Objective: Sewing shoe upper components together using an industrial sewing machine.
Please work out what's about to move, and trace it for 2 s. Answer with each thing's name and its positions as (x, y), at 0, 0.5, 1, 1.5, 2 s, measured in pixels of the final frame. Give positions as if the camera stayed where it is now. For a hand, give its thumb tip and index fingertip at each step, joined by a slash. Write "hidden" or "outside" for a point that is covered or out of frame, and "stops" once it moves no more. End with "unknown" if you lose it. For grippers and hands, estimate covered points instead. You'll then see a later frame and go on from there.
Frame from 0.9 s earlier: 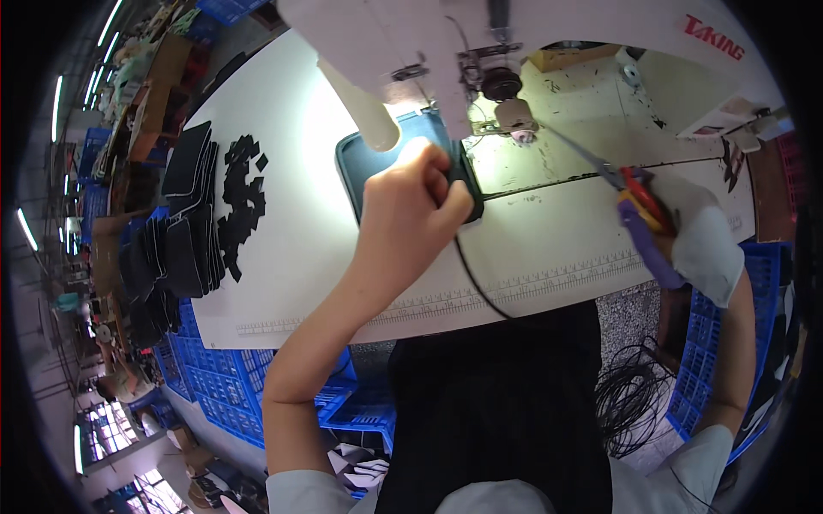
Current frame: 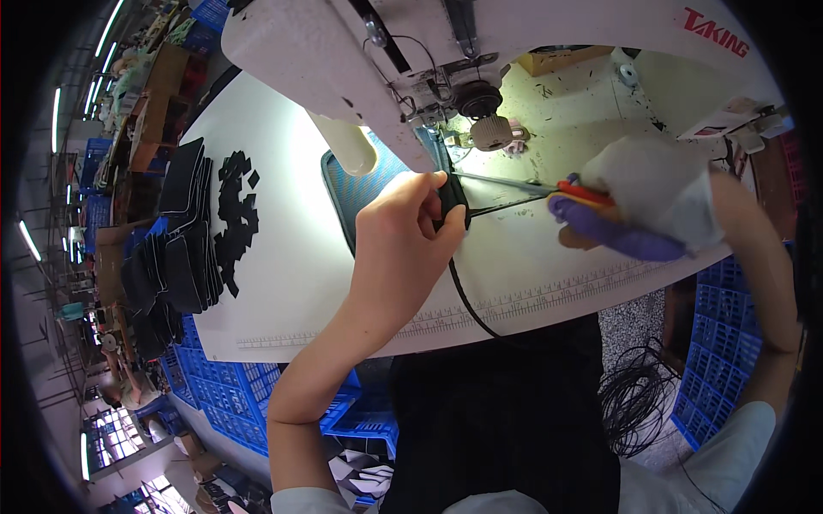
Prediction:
scissors with red and purple handles: (566, 195) (555, 173) (558, 171) (540, 166) (613, 199)
black piping cord: (463, 296) (455, 297) (455, 299) (458, 298) (372, 323)
left hand: (448, 215)/(448, 188) (441, 214)/(444, 189) (445, 215)/(448, 199) (447, 216)/(448, 199) (375, 224)/(403, 192)
right hand: (568, 210)/(619, 229) (564, 195)/(619, 206) (572, 197)/(612, 196) (564, 186)/(605, 184) (614, 221)/(640, 242)

